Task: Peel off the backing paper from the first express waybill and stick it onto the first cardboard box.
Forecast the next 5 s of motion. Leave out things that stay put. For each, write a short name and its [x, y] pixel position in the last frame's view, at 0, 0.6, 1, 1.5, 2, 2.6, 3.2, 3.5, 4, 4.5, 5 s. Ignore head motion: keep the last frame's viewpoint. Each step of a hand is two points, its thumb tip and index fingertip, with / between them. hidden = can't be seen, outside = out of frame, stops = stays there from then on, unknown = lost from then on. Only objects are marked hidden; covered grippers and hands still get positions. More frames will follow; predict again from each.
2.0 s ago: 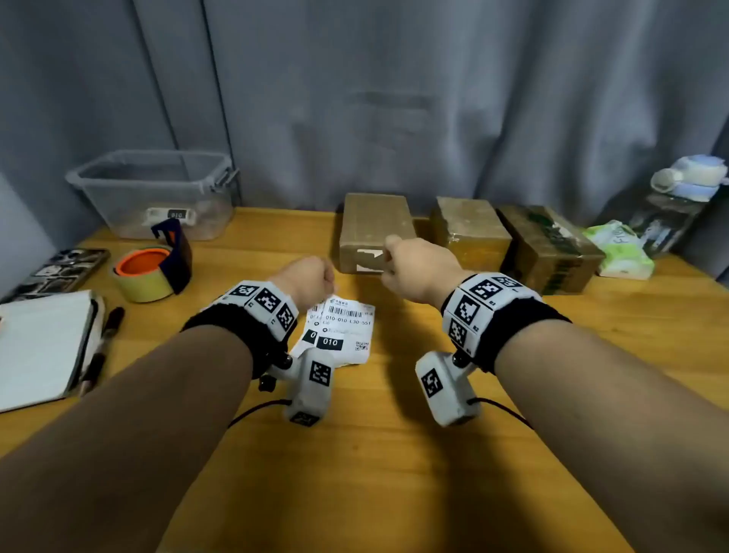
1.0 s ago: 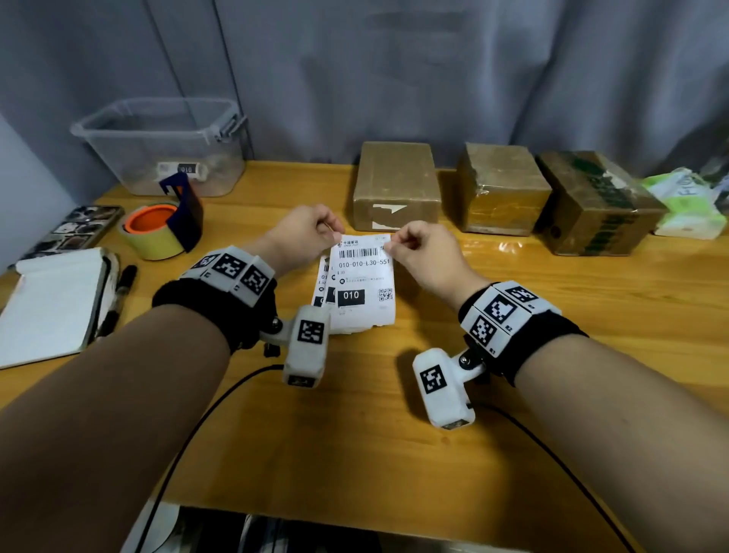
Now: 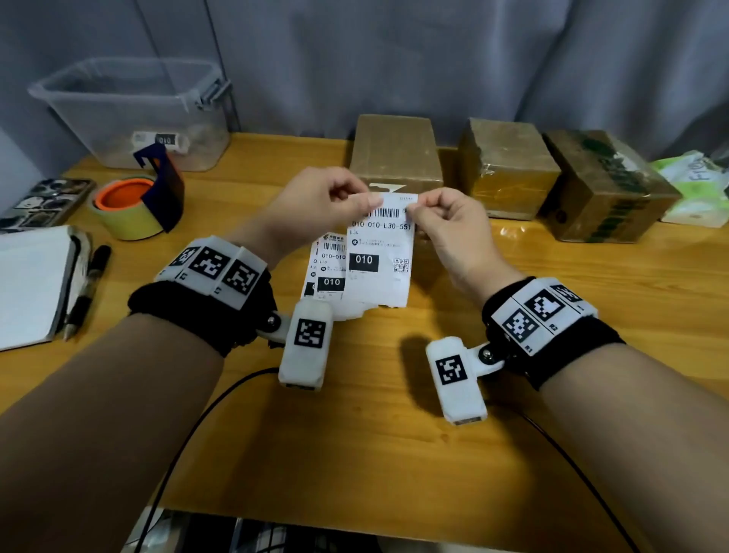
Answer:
white printed express waybill: [379, 250] [441, 229] [436, 222] [416, 235] [413, 236] [415, 238] [410, 239] [421, 228] [434, 237] [426, 233] [422, 216]
left hand: [378, 196]/[374, 203] [389, 194]/[397, 202] [407, 187]/[411, 192] [413, 194]/[423, 199] [411, 195]/[422, 201] [413, 191]/[423, 202] [415, 193]/[422, 203] [414, 186]/[421, 203] [416, 203]/[422, 210] [419, 206]/[418, 211] [411, 206]/[415, 210]
right hand: [410, 206]/[412, 208] [454, 167]/[448, 166] [421, 184]/[421, 181] [422, 201]/[414, 196] [422, 199]/[413, 195] [425, 196]/[414, 191] [423, 195]/[415, 196] [424, 197]/[417, 202] [433, 198]/[424, 205] [423, 187]/[415, 204] [430, 197]/[419, 195]

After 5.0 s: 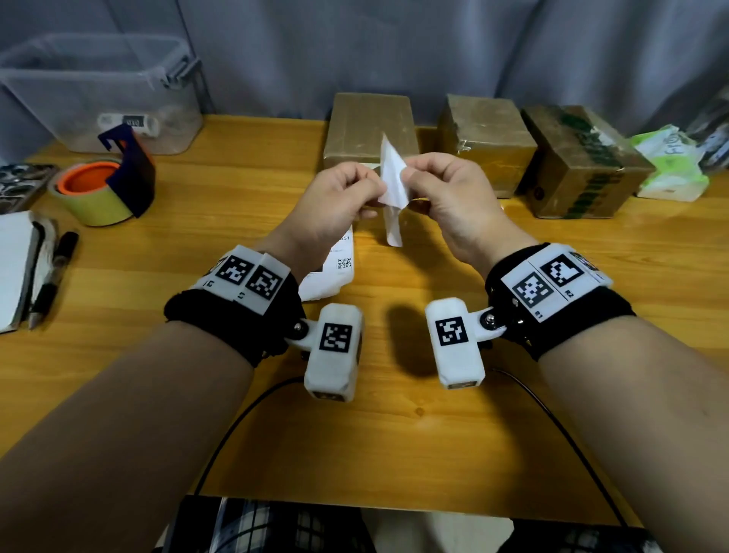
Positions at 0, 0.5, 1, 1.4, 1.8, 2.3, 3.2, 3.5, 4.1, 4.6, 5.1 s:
white printed express waybill: [394, 192] [394, 199] [398, 201] [402, 196] [402, 182] [405, 176] [414, 172] [413, 172] [416, 171] [418, 164] [430, 155]
white backing paper: [370, 170] [375, 174] [388, 185] [387, 187] [377, 182] [372, 181] [379, 173] [372, 176] [363, 181] [349, 180] [338, 172]
left hand: [384, 183]/[388, 186] [377, 172]/[379, 182] [395, 178]/[398, 184] [381, 175]/[386, 185] [365, 175]/[374, 185] [349, 162]/[354, 179] [359, 152]/[356, 165] [353, 155]/[350, 170] [335, 168]/[332, 183] [307, 175]/[307, 184] [288, 163]/[285, 179]
right hand: [403, 173]/[392, 171] [397, 181]/[386, 178] [392, 166]/[388, 181] [402, 166]/[392, 172] [413, 162]/[404, 169] [423, 160]/[412, 166] [428, 169]/[422, 177] [434, 167]/[428, 174] [442, 168]/[438, 171] [452, 159]/[448, 163] [486, 149]/[476, 151]

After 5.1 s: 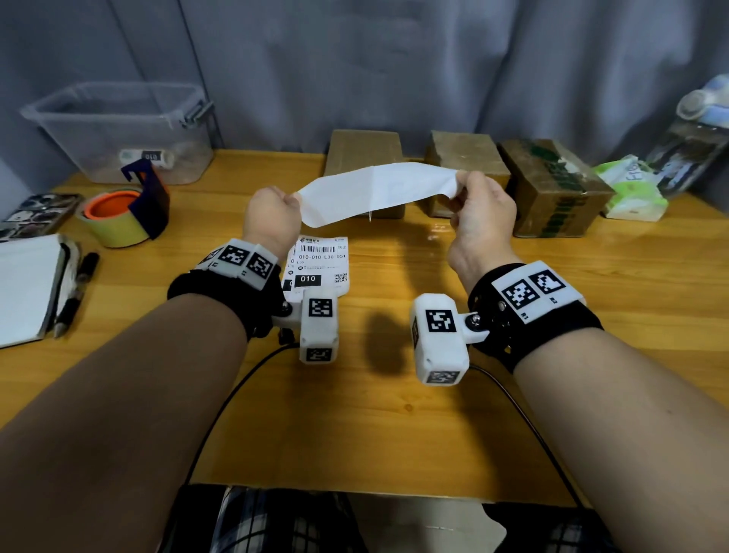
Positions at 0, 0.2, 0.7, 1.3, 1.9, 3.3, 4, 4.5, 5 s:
white printed express waybill: [415, 182] [423, 178] [426, 178] [456, 154] [426, 158] [494, 234] [462, 229] [458, 219] [448, 234]
white backing paper: [335, 198] [336, 199] [322, 206] [263, 202] hidden hidden hidden hidden hidden
flat brown cardboard box with torn label scraps: [364, 169] [364, 169] [364, 169] [364, 169] [364, 169] [441, 284] [442, 303] stops
left hand: [291, 191]/[288, 205] [288, 190]/[282, 202] [265, 208]/[261, 220] [247, 184]/[246, 195] [328, 165]/[314, 183] [416, 266]/[397, 264] [477, 258]/[448, 227] [461, 215]/[453, 217] [434, 228]/[433, 232]
right hand: [460, 177]/[452, 178] [473, 172]/[468, 175] [489, 174]/[488, 181] [490, 165]/[486, 165] [450, 161]/[449, 160] [523, 229]/[518, 227] [481, 215]/[474, 231] [485, 188]/[457, 211] [453, 257]/[452, 247]

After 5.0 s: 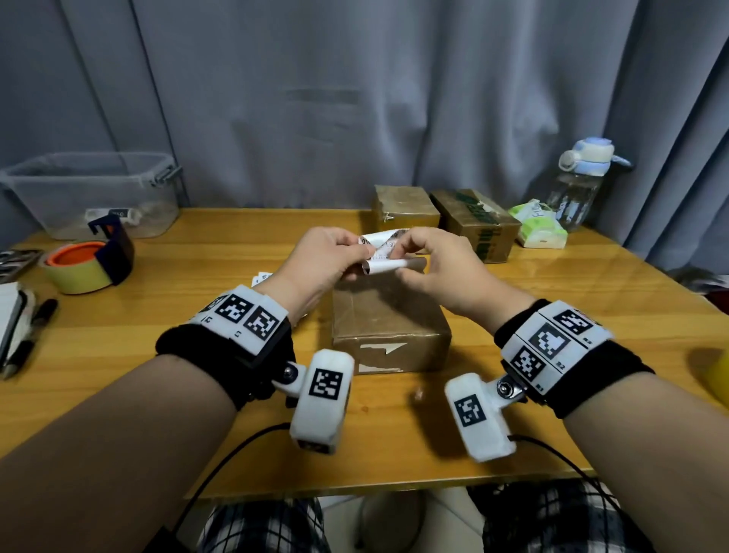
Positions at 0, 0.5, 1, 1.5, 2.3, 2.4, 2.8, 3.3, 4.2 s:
white printed express waybill: [386, 252] [382, 254] [375, 267] [371, 256] [379, 265] [379, 263] [376, 269] [381, 270] [382, 277]
left hand: [375, 249]/[374, 251] [370, 241]/[364, 250] [359, 253]/[360, 251] [352, 249]/[354, 247] [370, 260]/[361, 250] [379, 260]/[363, 249] [385, 265]/[362, 252] [387, 270]/[367, 255] [363, 267]/[350, 238]
right hand: [392, 271]/[389, 261] [392, 279]/[386, 275] [389, 288]/[374, 269] [390, 283]/[374, 266] [393, 295]/[392, 291] [393, 295]/[393, 291] [388, 297]/[388, 291] [391, 295]/[391, 291] [414, 265]/[418, 282]

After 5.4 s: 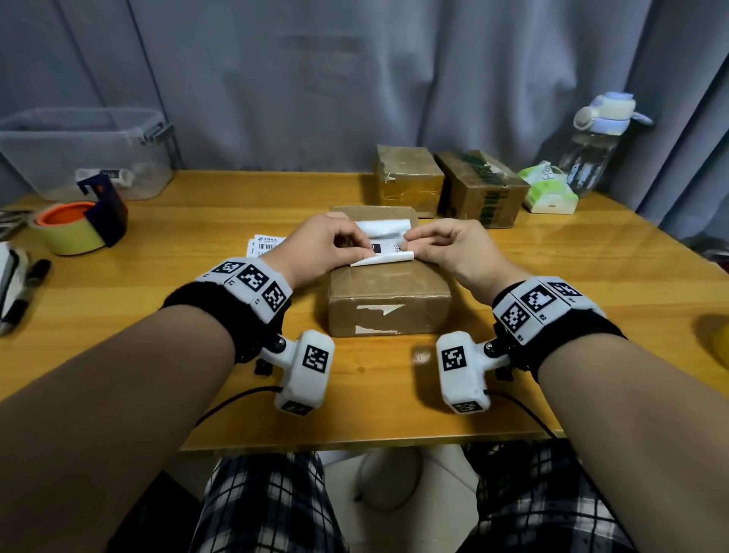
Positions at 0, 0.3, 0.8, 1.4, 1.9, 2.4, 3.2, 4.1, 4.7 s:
left hand: [373, 256]/[372, 251] [376, 254]/[374, 250] [400, 267]/[374, 257] [386, 247]/[383, 247] [378, 265]/[364, 273] [372, 259]/[361, 266] [376, 270]/[374, 223] [380, 236]/[371, 209] [417, 259]/[391, 214]
right hand: [407, 249]/[405, 237] [408, 254]/[399, 248] [386, 245]/[408, 257] [400, 245]/[394, 246] [398, 259]/[399, 265] [401, 263]/[399, 269] [381, 259]/[375, 230] [372, 224]/[374, 209] [412, 237]/[409, 219]

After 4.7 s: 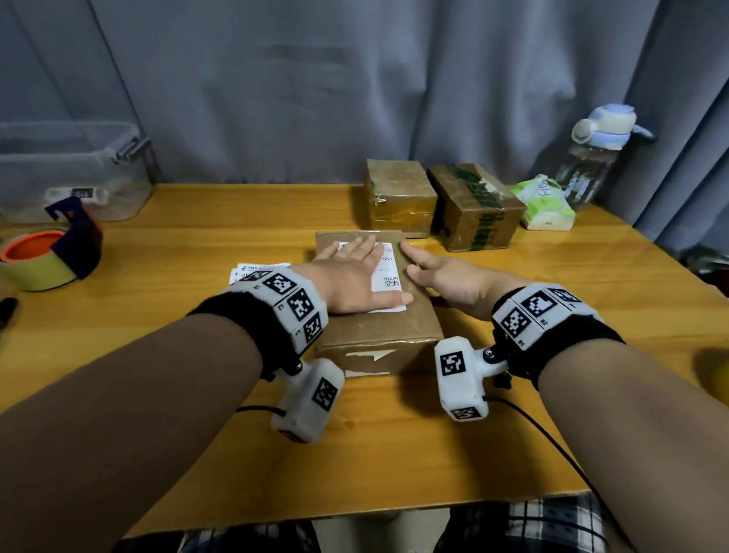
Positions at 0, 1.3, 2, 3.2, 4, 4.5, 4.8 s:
white printed express waybill: [383, 277] [361, 276] [371, 281] [357, 278] [369, 275] [358, 275] [368, 277]
left hand: [408, 297]/[381, 243] [325, 267]/[326, 242] [370, 271]/[369, 245] [359, 316]/[342, 247] [357, 267]/[331, 239] [356, 300]/[335, 248] [356, 308]/[325, 246]
right hand: [403, 271]/[400, 247] [334, 266]/[341, 242] [371, 260]/[376, 236] [357, 267]/[360, 244] [391, 263]/[395, 240] [354, 281]/[358, 251] [394, 299]/[405, 263]

